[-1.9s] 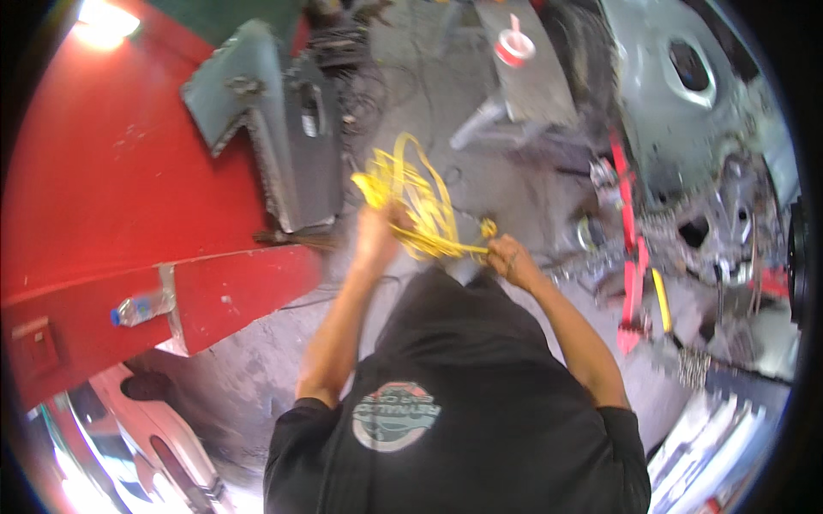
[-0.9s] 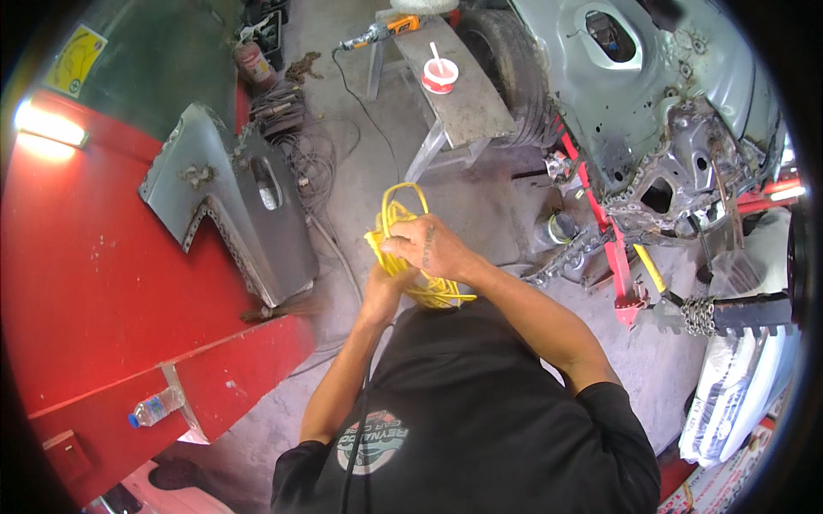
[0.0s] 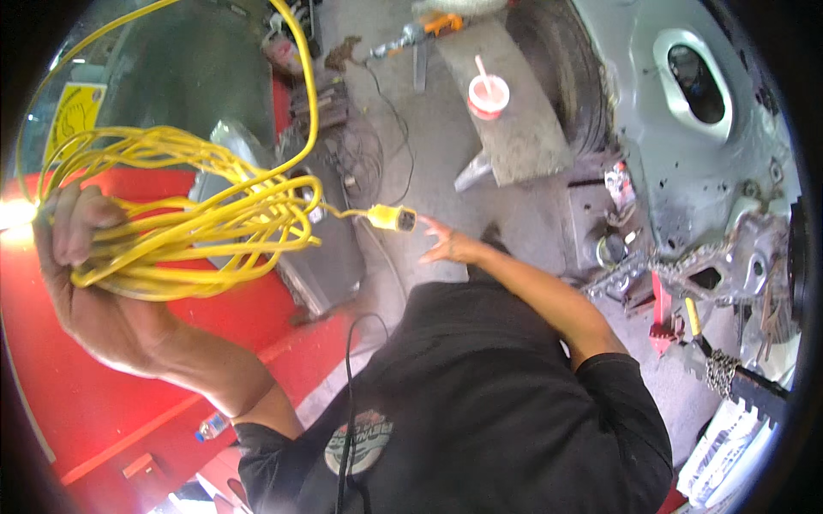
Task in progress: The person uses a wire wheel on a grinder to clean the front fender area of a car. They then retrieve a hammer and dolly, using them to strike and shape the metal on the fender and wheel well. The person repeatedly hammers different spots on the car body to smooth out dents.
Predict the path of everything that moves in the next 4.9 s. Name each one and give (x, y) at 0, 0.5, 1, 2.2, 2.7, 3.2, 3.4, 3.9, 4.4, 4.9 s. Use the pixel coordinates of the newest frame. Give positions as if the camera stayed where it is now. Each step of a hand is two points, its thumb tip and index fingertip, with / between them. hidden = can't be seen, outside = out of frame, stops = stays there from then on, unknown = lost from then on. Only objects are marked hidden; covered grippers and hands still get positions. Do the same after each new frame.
yellow extension cord: (180, 212) (140, 84) outside outside outside (470, 4) (469, 2) outside stops
right hand: (422, 259)/(418, 219) (394, 63)/(395, 55) outside (491, 55)/(508, 40) (485, 64)/(496, 62) (520, 116)/(530, 114) (518, 166)/(529, 165) (488, 230)/(499, 232) (500, 259)/(511, 259) (482, 297)/(493, 299)

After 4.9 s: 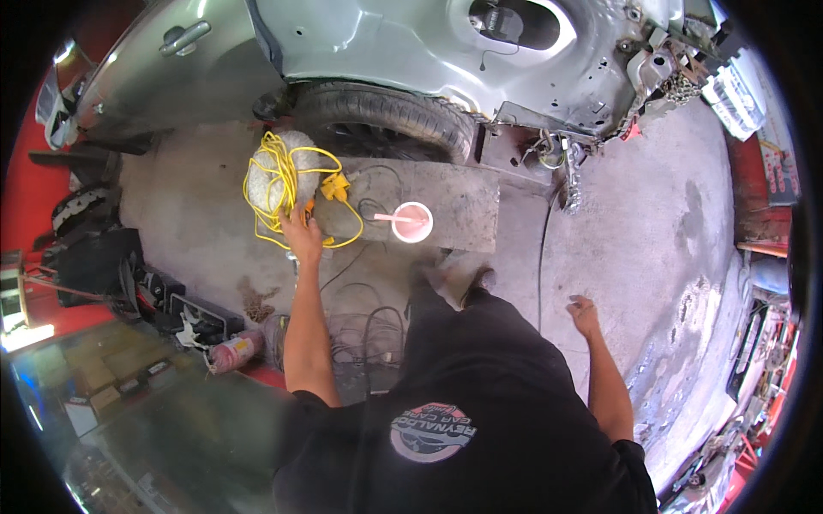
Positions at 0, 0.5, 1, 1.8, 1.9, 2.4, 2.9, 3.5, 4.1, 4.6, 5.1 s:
crumpled grey-white rag: hidden hidden hidden hidden hidden hidden (642, 39) (642, 39) (642, 39) (654, 36) (631, 17)
left hand: (311, 220)/(295, 204) (389, 205)/(392, 200) (432, 107)/(423, 100) (549, 278)/(547, 278) (540, 265)/(537, 265) (588, 203)/(582, 202) (592, 188)/(582, 188) (656, 178)/(641, 164) (599, 210)/(585, 201) (620, 204)/(600, 207) (640, 228)/(626, 234)
right hand: (567, 308)/(570, 299) (522, 311)/(525, 300) (538, 368)/(544, 362) (582, 324)/(580, 317) (576, 320)/(574, 314) (645, 241)/(642, 239) (656, 193)/(652, 192) (648, 192)/(646, 191) (655, 139)/(649, 132) (653, 49)/(648, 38) (622, 17)/(616, 15)

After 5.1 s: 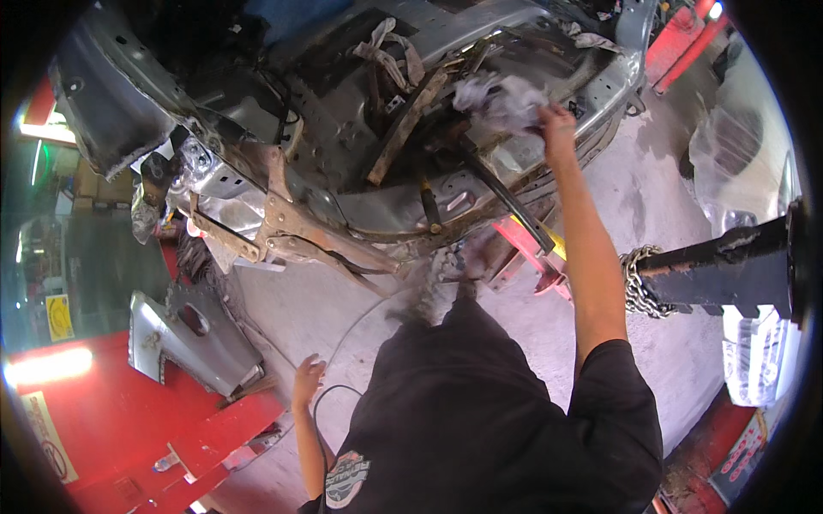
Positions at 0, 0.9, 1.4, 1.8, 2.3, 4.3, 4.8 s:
body hammer with yellow handle: (428, 202) (428, 202) (428, 202) (416, 165) (457, 148) (336, 379) (316, 311)
dark curved metal dolly: hidden hidden hidden hidden hidden (332, 370) (316, 309)
black-handled sledgehammer: (491, 182) (489, 158) (509, 158) (519, 157) hidden hidden hidden
left hand: (323, 364)/(317, 355) (352, 392)/(350, 386) (356, 391)/(356, 388) (357, 379)/(357, 374) (372, 397)/(374, 394) (313, 407)/(320, 407) (319, 306)/(326, 312)
right hand: (535, 109)/(530, 103) (473, 156)/(475, 136) (483, 136)/(477, 122) (426, 173)/(420, 154) (461, 158)/(457, 128) (332, 370)/(339, 371) (315, 311)/(323, 310)

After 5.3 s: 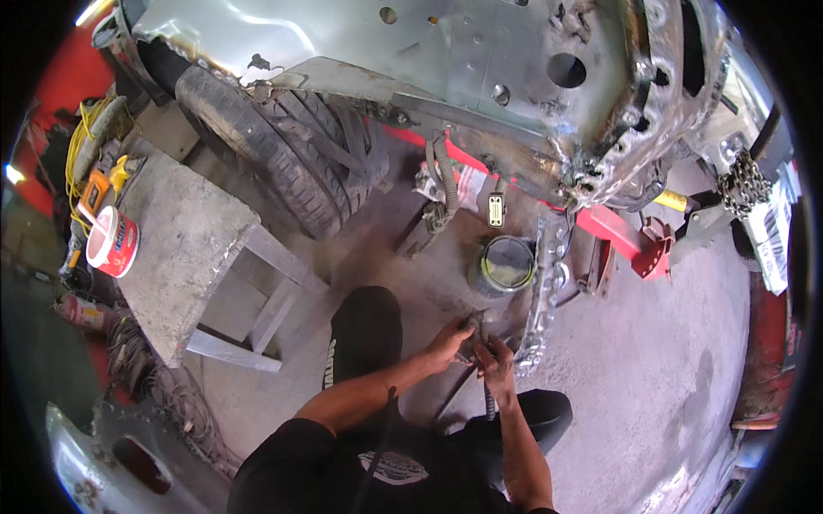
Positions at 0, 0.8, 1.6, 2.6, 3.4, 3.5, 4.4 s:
body hammer with yellow handle: (486, 353) (507, 372) (491, 377) (494, 372) (523, 377) (545, 372) (517, 276)
dark curved metal dolly: (468, 342) (451, 170) (440, 155) (432, 149) (434, 153) (430, 151) (431, 109)
left hand: (472, 324)/(475, 324) (447, 168)/(463, 153) (455, 120)/(479, 105) (443, 123)/(462, 101) (454, 126)/(461, 118) (451, 126)/(458, 126) (400, 107)/(467, 80)
right hand: (481, 346)/(480, 350) (497, 386)/(497, 377) (480, 402)/(480, 393) (486, 402)/(486, 387) (496, 411)/(506, 394) (504, 408)/(516, 394) (508, 340)/(534, 310)

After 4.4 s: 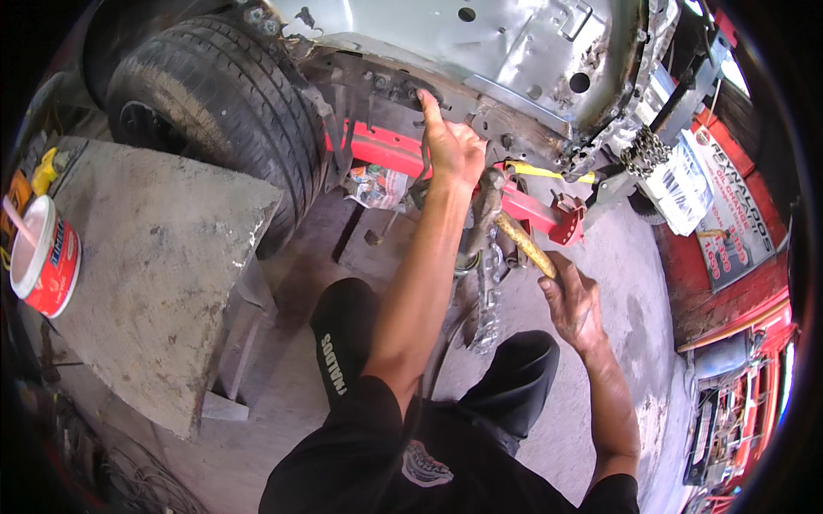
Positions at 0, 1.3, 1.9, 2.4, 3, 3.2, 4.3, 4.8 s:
body hammer with yellow handle: (517, 236) (469, 226) (462, 347) (461, 347) (470, 350) (503, 167) (504, 165) (501, 181)
dark curved metal dolly: (433, 100) (439, 125) (441, 125) (439, 124) (437, 124) hidden hidden hidden
left hand: (416, 94)/(459, 79) (409, 111)/(465, 79) (414, 110)/(467, 85) (410, 109)/(465, 80) (409, 108)/(470, 82) (406, 117)/(459, 90) (412, 117)/(459, 99) (410, 112)/(462, 91)
right hand: (540, 281)/(550, 253) (522, 248)/(532, 232) (525, 284)/(522, 274) (510, 273)/(527, 245) (518, 263)/(531, 238) (537, 214)/(554, 197) (542, 211)/(559, 202) (533, 218)/(553, 209)

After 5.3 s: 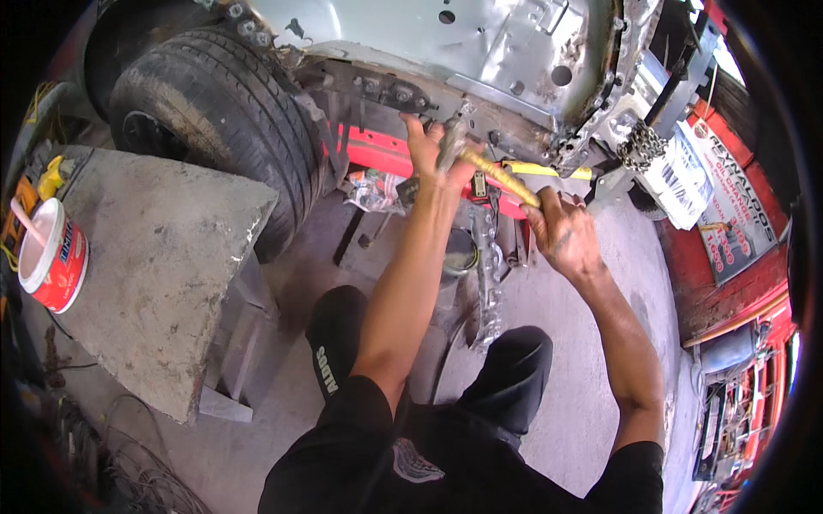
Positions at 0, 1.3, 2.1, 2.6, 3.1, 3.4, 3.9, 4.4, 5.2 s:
body hammer with yellow handle: (494, 171) (471, 312) (453, 256) (445, 290) (473, 243) (465, 228) (445, 265) (501, 161) (517, 170)
right hand: (524, 210)/(542, 202) (505, 248)/(519, 226) (502, 257)/(519, 238) (513, 247)/(528, 221) (521, 226)/(540, 208) (512, 243)/(530, 230) (507, 236)/(527, 219) (520, 206)/(540, 194) (548, 201)/(567, 201)

